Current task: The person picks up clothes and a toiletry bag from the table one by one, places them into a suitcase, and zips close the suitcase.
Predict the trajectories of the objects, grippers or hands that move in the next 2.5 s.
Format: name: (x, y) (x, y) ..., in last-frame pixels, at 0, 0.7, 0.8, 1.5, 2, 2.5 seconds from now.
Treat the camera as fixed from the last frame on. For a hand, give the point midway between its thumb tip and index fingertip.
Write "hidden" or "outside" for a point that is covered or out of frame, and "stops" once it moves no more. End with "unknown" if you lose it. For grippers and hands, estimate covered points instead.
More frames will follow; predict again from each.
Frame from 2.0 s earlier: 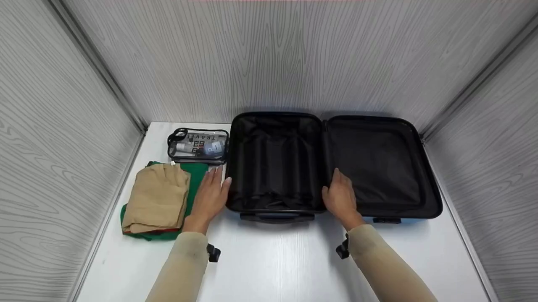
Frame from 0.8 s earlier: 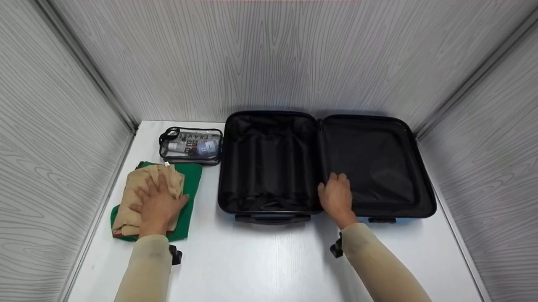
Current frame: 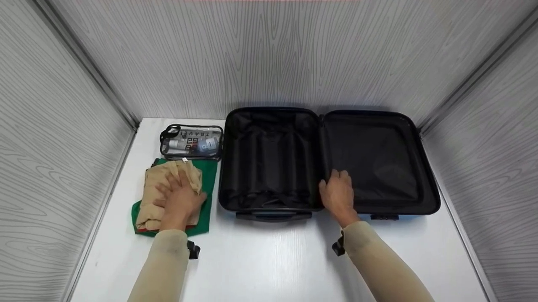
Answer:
beige folded garment: (170, 195) (174, 195) (174, 195) (173, 195) (172, 193) (177, 187)
red folded garment: (144, 231) (169, 228) stops
left hand: (190, 175) (155, 174) (151, 178) (150, 189) (148, 176) (158, 169)

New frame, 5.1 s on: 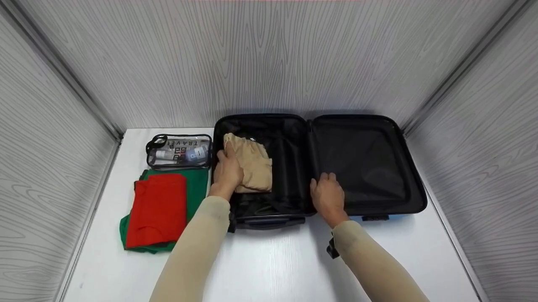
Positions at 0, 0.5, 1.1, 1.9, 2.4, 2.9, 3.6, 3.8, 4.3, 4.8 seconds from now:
red folded garment: (157, 210) (157, 210) (157, 210) (157, 210) (157, 210) (157, 210) (157, 210) (157, 210) (165, 210) (169, 207)
left hand: (230, 150) (246, 170) (247, 173) (242, 170) (225, 166) (176, 181) (144, 208) (146, 212) (143, 206) (148, 200)

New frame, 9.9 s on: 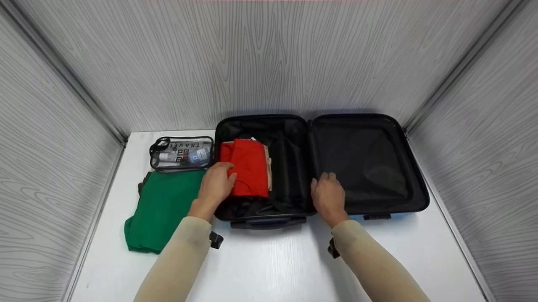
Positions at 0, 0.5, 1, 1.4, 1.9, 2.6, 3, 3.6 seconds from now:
bright green folded garment: (168, 211) (168, 211) (168, 211) (168, 211) (168, 211) (179, 209) (175, 209) (175, 205)
left hand: (231, 166) (187, 167) (156, 194) (149, 206) (145, 210) (162, 192) (153, 198) (150, 185)

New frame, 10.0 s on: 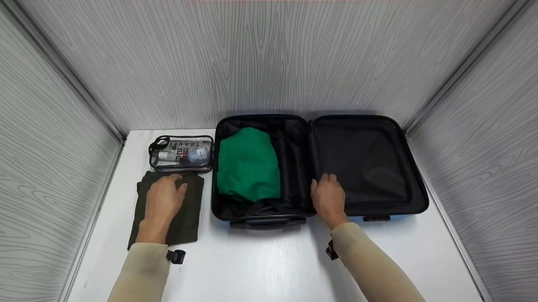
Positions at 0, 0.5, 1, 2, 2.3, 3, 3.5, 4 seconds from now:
dark olive folded garment: (167, 209) (167, 209) (167, 209) (177, 211) (178, 212) (181, 204) (183, 195) hidden
left hand: (179, 176) (160, 196) (145, 207) (150, 206) (153, 199) (164, 182) (165, 171) unknown

